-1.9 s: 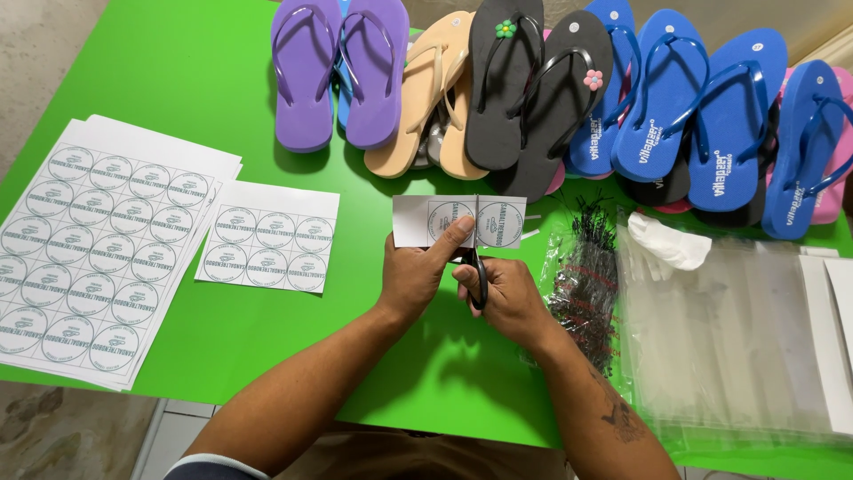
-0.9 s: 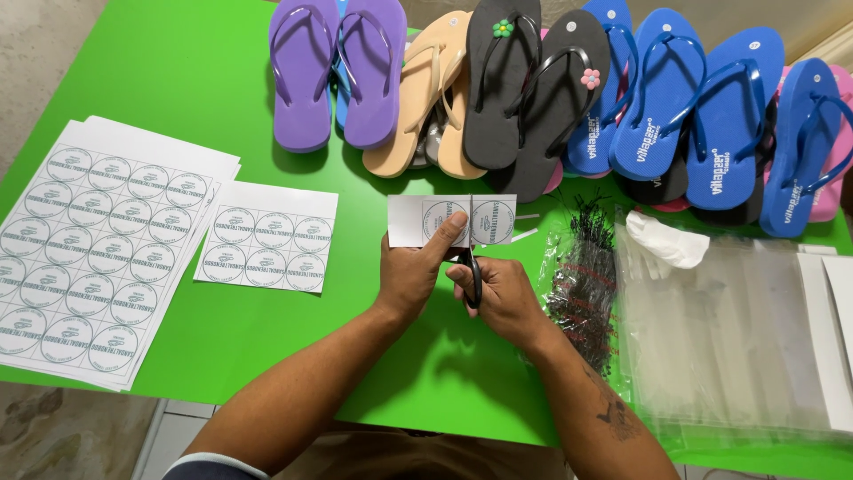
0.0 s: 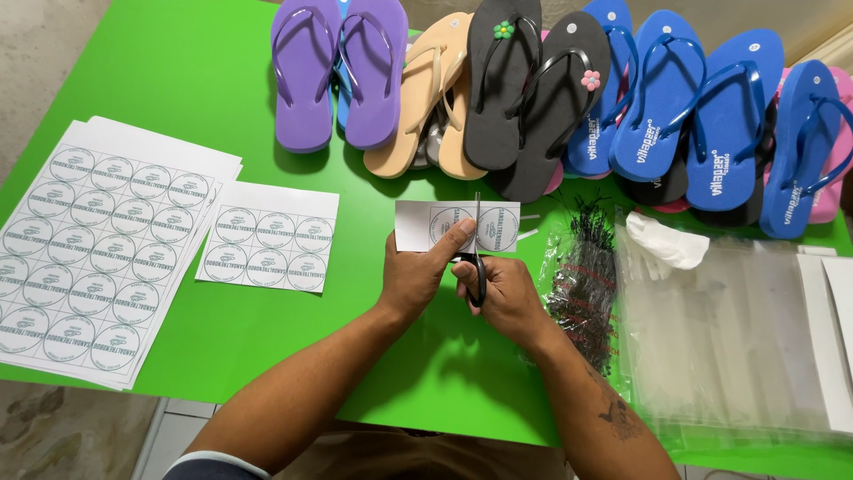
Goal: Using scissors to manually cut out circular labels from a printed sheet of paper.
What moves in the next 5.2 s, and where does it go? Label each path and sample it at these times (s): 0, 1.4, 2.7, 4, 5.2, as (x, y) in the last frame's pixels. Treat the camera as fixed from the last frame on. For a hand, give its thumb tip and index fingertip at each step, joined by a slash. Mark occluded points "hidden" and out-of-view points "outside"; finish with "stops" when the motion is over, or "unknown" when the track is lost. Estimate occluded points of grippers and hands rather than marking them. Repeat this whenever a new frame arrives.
black-handled scissors: (477, 253) (554, 241) (544, 244) (499, 240) (469, 256)
square paper label with round logo: (498, 227) (490, 226) (487, 222) (449, 197) (446, 200)
paper label with wide blank margin: (436, 227) (432, 213) (362, 207) stops
left hand: (473, 226)/(461, 220) (469, 223)/(456, 212) (478, 230)/(466, 236) (457, 204)/(454, 214) (455, 205)/(450, 214)
right hand: (454, 259)/(459, 298) (494, 232)/(522, 219) (484, 234)/(516, 215) (461, 254)/(469, 271) (462, 262)/(460, 302)

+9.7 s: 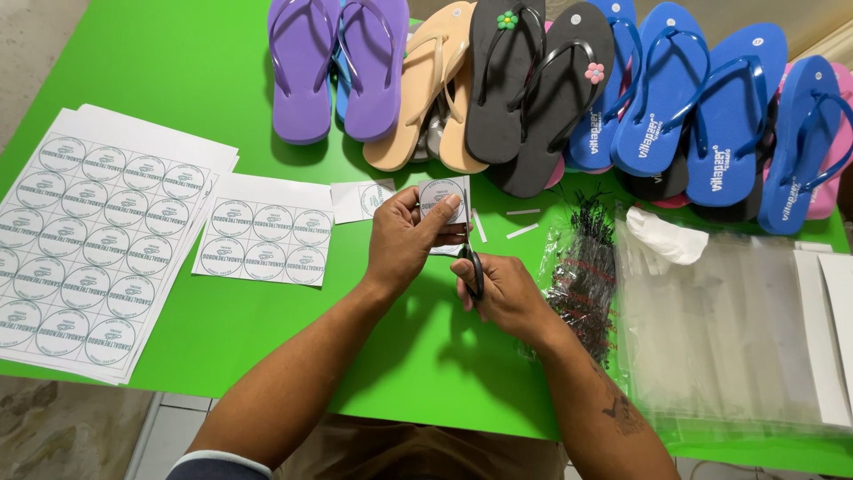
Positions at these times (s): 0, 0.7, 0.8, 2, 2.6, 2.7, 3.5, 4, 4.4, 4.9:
black-handled scissors: (469, 248) (469, 248) (473, 247) (471, 247) (470, 246) (468, 246) (472, 246) (472, 245) (476, 243) (546, 222)
square paper label with round logo: (444, 201) (445, 208) (450, 213) (448, 211) (445, 212) (443, 213) (447, 219) (446, 218) (443, 217) (452, 218)
right hand: (452, 258)/(460, 299) (454, 257)/(460, 296) (459, 255)/(462, 295) (454, 255)/(460, 295) (453, 256)/(459, 296) (451, 258)/(459, 297) (457, 255)/(461, 292) (455, 254)/(460, 295) (457, 248)/(466, 292) (507, 212)/(498, 226)

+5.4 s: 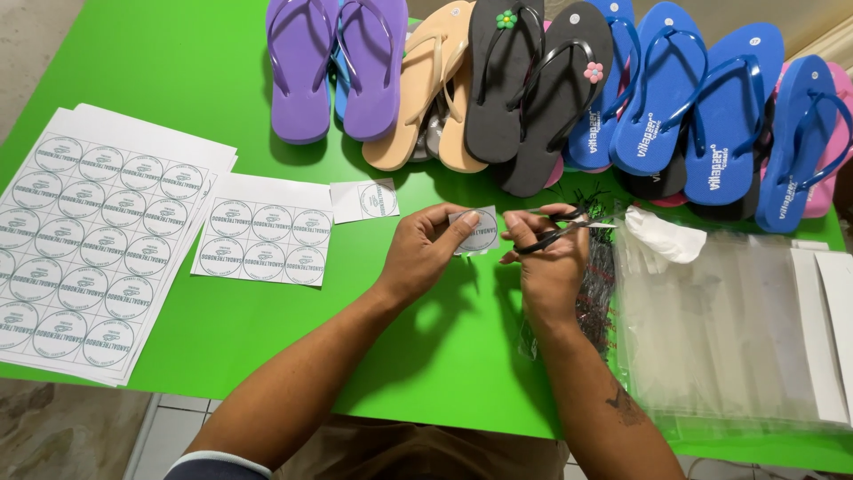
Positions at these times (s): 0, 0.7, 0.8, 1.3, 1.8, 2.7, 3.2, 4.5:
black-handled scissors: (557, 233) (556, 230) (551, 229) (559, 229) (534, 227) (507, 228) (509, 224) (524, 238)
square paper label with round logo: (473, 229) (479, 227) (473, 231) (480, 234) (461, 232) (439, 247) stops
paper label with wide blank margin: (364, 200) (364, 200) (364, 200) (364, 200) (364, 200) (364, 200) (364, 200) (459, 214)
thin white paper offcut: (476, 230) (481, 272) (481, 272) (481, 272) (481, 272) (481, 274) (478, 273) hidden
left hand: (473, 216)/(483, 216) (478, 221)/(470, 199) (470, 217)/(469, 210) (470, 233)/(464, 227) (455, 209)/(442, 205) (429, 237)/(427, 223) (352, 177)/(321, 162) (467, 209)/(457, 212)
right hand: (511, 211)/(542, 206) (503, 221)/(535, 209) (499, 221)/(529, 209) (507, 214)/(539, 207) (483, 224)/(513, 213) (461, 238)/(499, 216) (467, 232)/(500, 216) (479, 238)/(514, 218)

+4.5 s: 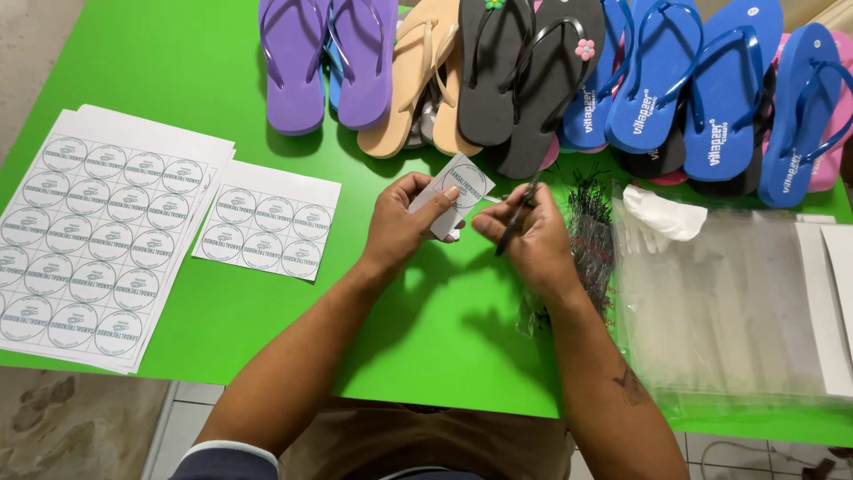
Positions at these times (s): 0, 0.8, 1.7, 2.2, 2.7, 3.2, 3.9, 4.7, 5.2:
black-handled scissors: (517, 217) (538, 205) (468, 241) (467, 241) (468, 239) stops
paper label with wide blank margin: (450, 195) (470, 196) (429, 152) (452, 175) (455, 178) (457, 179) (455, 178) stops
left hand: (459, 190)/(450, 194) (467, 203)/(458, 206) (419, 161)/(416, 174) (444, 180)/(439, 194) (446, 182)/(441, 194) (449, 184)/(442, 196) (445, 182)/(441, 195) stops
right hand: (472, 219)/(507, 199) (494, 200)/(533, 190) (450, 247)/(459, 284) (449, 243)/(456, 287) (450, 240)/(457, 288) (451, 238)/(457, 287) (447, 237)/(458, 288) stops

